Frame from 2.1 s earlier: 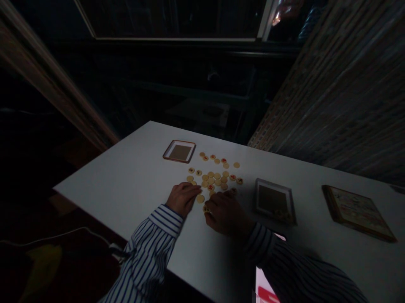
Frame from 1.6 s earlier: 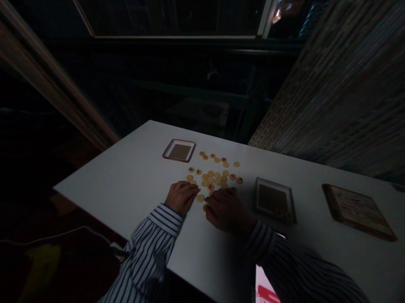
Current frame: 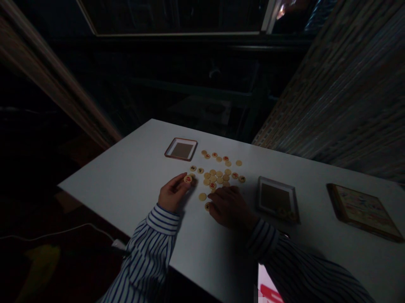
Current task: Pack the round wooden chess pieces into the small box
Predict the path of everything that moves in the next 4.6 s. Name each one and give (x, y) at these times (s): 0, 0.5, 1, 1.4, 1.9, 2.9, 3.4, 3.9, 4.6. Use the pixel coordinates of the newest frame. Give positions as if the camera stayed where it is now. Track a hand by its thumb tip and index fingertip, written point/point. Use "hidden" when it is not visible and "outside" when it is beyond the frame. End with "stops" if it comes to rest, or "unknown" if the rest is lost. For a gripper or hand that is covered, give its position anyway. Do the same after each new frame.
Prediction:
round wooden chess piece with red character: (188, 179) (189, 186) (192, 194) stops
round wooden chess piece with black character: (195, 181) (195, 181) (195, 181) (195, 181) (195, 181) (195, 181) (195, 181) (195, 180) (190, 173)
left hand: (191, 183)/(187, 174) (191, 191)/(189, 182) (192, 196)/(192, 189) (192, 198)/(192, 187) (193, 196)/(192, 186) (190, 192)/(189, 185) (188, 183)/(189, 178) (198, 182)/(191, 178) (189, 174)/(189, 172)
right hand: (211, 204)/(209, 199) (212, 203)/(211, 199) (203, 200)/(204, 195) (202, 195)/(202, 192) unknown

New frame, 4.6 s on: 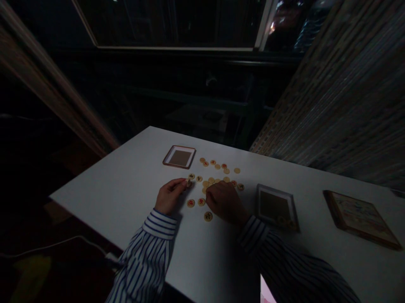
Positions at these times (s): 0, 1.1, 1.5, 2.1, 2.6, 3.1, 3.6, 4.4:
round wooden chess piece with black character: (189, 182) (196, 188) (197, 188) (202, 192) (216, 192) (242, 192) (264, 192) (275, 193)
left hand: (188, 183)/(187, 181) (193, 187)/(195, 184) (194, 187)/(198, 185) (200, 191)/(200, 185) (214, 196)/(212, 185) (242, 196)/(237, 186) (264, 194)/(259, 185) (275, 199)/(271, 190)
right hand: (209, 194)/(208, 196) (197, 192)/(196, 185) (198, 193)/(197, 187) (210, 198)/(210, 188) (241, 189)/(242, 178) (269, 188)/(266, 181) (290, 190)/(283, 185) (282, 196)/(275, 194)

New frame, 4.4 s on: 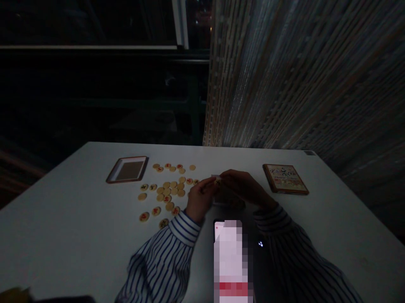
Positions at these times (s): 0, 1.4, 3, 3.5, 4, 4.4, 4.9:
left hand: (219, 186)/(217, 178) (213, 184)/(211, 180) (216, 187)/(216, 185) (212, 189)/(213, 185) (212, 190)/(214, 186) stops
right hand: (224, 181)/(220, 180) (222, 185)/(217, 181) (218, 191)/(216, 188) (222, 195)/(223, 196) (224, 199)/(222, 199) (226, 200)/(226, 201) (228, 196)/(226, 199)

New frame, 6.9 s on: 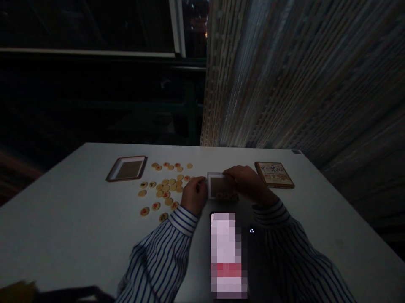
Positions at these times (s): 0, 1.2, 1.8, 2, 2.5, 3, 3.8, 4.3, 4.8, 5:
round wooden chess piece with red character: (159, 194) hidden hidden hidden (158, 189) (148, 186) (148, 187) (156, 192) hidden hidden
left hand: (204, 183)/(206, 179) (150, 192)/(151, 188) (160, 196)/(162, 192) (160, 195)/(163, 192) (157, 190)/(158, 187) (144, 185)/(151, 184) (144, 186)/(150, 185) (124, 189)/(130, 187) (121, 192)/(125, 189) (121, 194)/(125, 189)
right hand: (227, 176)/(224, 177) (194, 185)/(195, 188) (174, 189)/(177, 193) (174, 188)/(175, 191) (173, 187)/(174, 190) (171, 187)/(173, 190) (148, 190)/(146, 188) (157, 194)/(156, 193) (149, 196)/(152, 194) (141, 195)/(142, 192)

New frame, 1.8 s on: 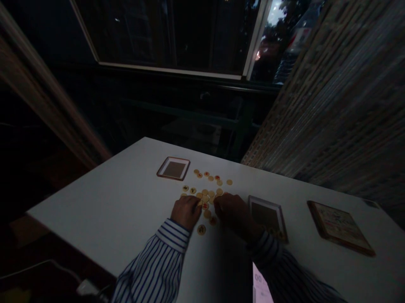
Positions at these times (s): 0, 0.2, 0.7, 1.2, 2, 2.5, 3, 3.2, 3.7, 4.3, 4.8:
round wooden chess piece: (184, 197) (184, 197) (184, 197) (184, 197) (184, 197) (184, 197) (184, 197) (184, 197) (185, 195) (185, 188) (186, 191)
left hand: (199, 206)/(201, 201) (200, 205)/(202, 201) (200, 199)/(199, 195) (193, 191)/(195, 191) (192, 192)/(195, 193) (174, 188)/(176, 188) (169, 191)/(171, 188) (169, 192)/(171, 187) (170, 191)/(173, 187) (183, 192)/(182, 185) (186, 193)/(183, 187)
right hand: (218, 205)/(218, 208) (217, 203)/(216, 206) (217, 202)/(216, 204) (216, 202)/(216, 205) (196, 198)/(193, 194) (198, 203)/(196, 201) (191, 202)/(193, 201) (184, 199)/(185, 196) (183, 195)/(183, 195) (186, 189)/(184, 191) (187, 188)/(185, 190)

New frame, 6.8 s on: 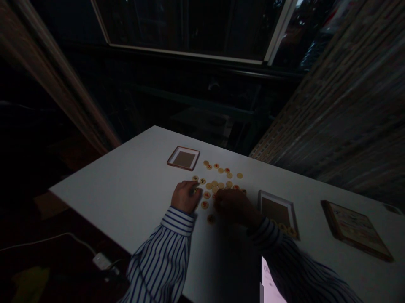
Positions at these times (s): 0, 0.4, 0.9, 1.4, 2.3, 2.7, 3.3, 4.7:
round wooden chess piece: hidden (218, 193) (216, 194) (216, 198) (214, 205) (214, 205) (214, 205) hidden
round wooden chess piece with red character: hidden hidden hidden hidden hidden (209, 184) (204, 175) (203, 174)
left hand: (199, 189)/(198, 183) (210, 195)/(212, 187) (215, 201)/(217, 193) (209, 195)/(211, 187) (211, 187)/(213, 184) (210, 185)/(212, 181) (206, 174)/(203, 171) (206, 177)/(203, 168)
right hand: (219, 202)/(219, 201) (221, 193)/(221, 193) (218, 195)/(218, 194) (219, 198)/(217, 198) (216, 205)/(213, 205) stops

